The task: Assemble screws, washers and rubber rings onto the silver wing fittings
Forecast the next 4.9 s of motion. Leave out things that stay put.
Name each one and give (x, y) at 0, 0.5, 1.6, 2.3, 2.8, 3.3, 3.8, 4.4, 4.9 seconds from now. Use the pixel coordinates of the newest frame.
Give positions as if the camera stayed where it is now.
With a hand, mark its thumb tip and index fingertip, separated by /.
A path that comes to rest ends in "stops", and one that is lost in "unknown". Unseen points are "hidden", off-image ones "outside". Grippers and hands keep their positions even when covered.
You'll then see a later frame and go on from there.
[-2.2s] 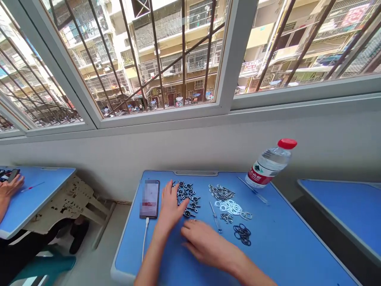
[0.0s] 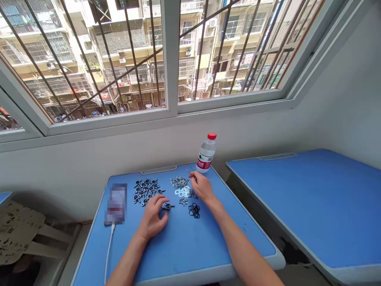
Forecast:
small clear-handled screwdriver: (190, 174) (188, 178) (186, 189) (173, 206) (175, 205) (179, 202) (183, 197) (197, 192) (194, 200)
left hand: (163, 213)/(170, 203) (169, 210)/(171, 206) stops
right hand: (194, 178)/(189, 179) (191, 180)/(188, 183) (182, 189)/(181, 192) (176, 208)/(175, 212) (174, 205)/(175, 211) (177, 203)/(176, 208) (180, 199)/(181, 203) (199, 199)/(197, 201) (198, 209)/(196, 209)

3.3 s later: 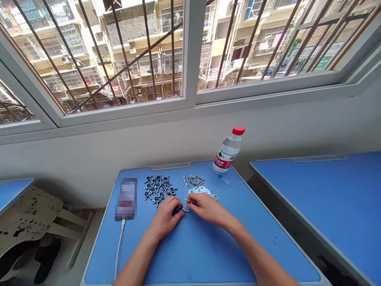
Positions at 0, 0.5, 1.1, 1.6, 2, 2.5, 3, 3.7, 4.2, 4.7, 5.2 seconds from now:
small clear-handled screwdriver: (193, 202) (198, 197) (214, 193) (210, 202) (209, 199) (190, 209) (188, 204) (205, 191) (214, 187) (209, 188) (212, 188)
black rubber ring: hidden hidden hidden hidden (207, 208) (184, 211) (181, 206) hidden hidden hidden hidden
left hand: (182, 212)/(183, 211) (181, 211)/(183, 211) (179, 211)/(183, 210) (180, 211)/(184, 210) (180, 211)/(183, 210) (181, 211)/(184, 211) (179, 212)/(185, 208) (179, 212)/(184, 210) (179, 212)/(185, 207) (179, 212)/(184, 206) (179, 212)/(184, 204)
right hand: (191, 204)/(189, 209) (194, 200)/(195, 204) (217, 201)/(214, 204) (215, 212)/(214, 213) (207, 206)/(206, 211) (189, 213)/(188, 217) (188, 207)/(186, 211) (201, 191)/(199, 195) (215, 191)/(210, 193) (210, 193)/(206, 191) (209, 192)/(211, 195)

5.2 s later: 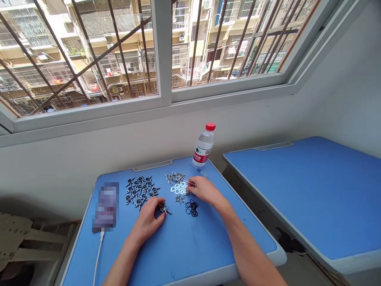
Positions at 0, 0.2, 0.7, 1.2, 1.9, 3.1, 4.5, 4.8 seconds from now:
small clear-handled screwdriver: (191, 184) (187, 182) (176, 187) (170, 197) (176, 196) (172, 199) (172, 206) (172, 207)
flat silver washer: (188, 191) (183, 189) (172, 192) (163, 202) (165, 204) (165, 207) stops
left hand: (161, 213)/(166, 203) (161, 214)/(166, 201) (152, 213)/(162, 200) (160, 203)/(163, 206) (157, 203)/(162, 204) (164, 214)/(167, 206) (165, 211)/(167, 208) (165, 210)/(167, 208)
right hand: (188, 188)/(190, 191) (182, 184)/(184, 188) (173, 192)/(170, 195) (165, 200)/(165, 203) (169, 204)/(170, 207) (169, 203)/(172, 206) (177, 212)/(175, 215) (177, 211)/(175, 215)

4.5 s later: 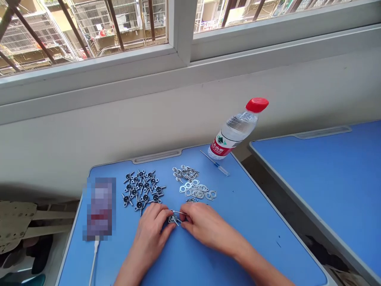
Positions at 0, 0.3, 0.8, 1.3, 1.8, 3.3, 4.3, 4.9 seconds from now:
small clear-handled screwdriver: (180, 213) (181, 213) (181, 214) (217, 182) (199, 197) (174, 211) stops
right hand: (187, 221)/(184, 225) (188, 221)/(185, 225) (187, 221)/(185, 226) (212, 188)/(210, 194) (207, 203)/(204, 211) (180, 217)/(178, 223) stops

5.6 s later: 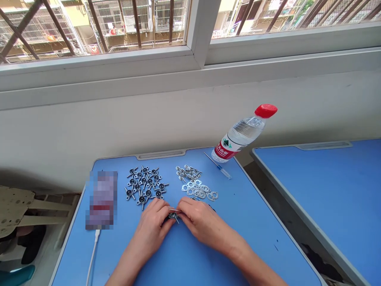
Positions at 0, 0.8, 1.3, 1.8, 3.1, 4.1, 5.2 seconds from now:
small clear-handled screwdriver: (176, 210) (182, 206) (179, 208) (182, 197) (189, 205) (184, 209) (182, 207)
right hand: (182, 211)/(180, 219) (181, 211)/(179, 216) (180, 212)/(179, 220) (186, 200)/(181, 209) (184, 200)/(189, 210) (176, 210)/(178, 218) (181, 207)/(174, 203)

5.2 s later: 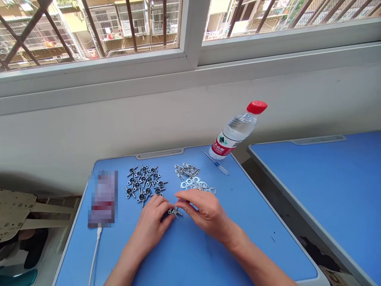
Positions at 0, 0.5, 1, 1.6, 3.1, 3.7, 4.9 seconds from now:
small clear-handled screwdriver: (180, 202) (180, 201) (181, 202) (182, 201) (185, 200) (191, 198) (187, 199)
silver wing fitting with black center: (174, 211) (174, 212) (174, 211) (174, 211) (181, 216) (179, 215) (177, 218)
silver eye pin: (176, 214) (177, 215) (176, 215) (176, 215) (179, 223) (183, 219) (181, 220)
flat silver washer: (173, 211) (174, 211) (173, 211) (173, 211) (181, 215) (179, 214) (176, 217)
left hand: (173, 213)/(178, 210) (172, 213)/(177, 211) (172, 213)/(177, 210) (172, 213)/(177, 211) (171, 223)/(174, 223) (176, 220)/(182, 201) (177, 219)/(180, 218)
right hand: (179, 202)/(172, 199) (182, 202)/(172, 195) (183, 200)/(175, 199) (181, 200)/(175, 197) (183, 190)/(180, 195) (189, 187)/(182, 186) (185, 199)/(178, 197)

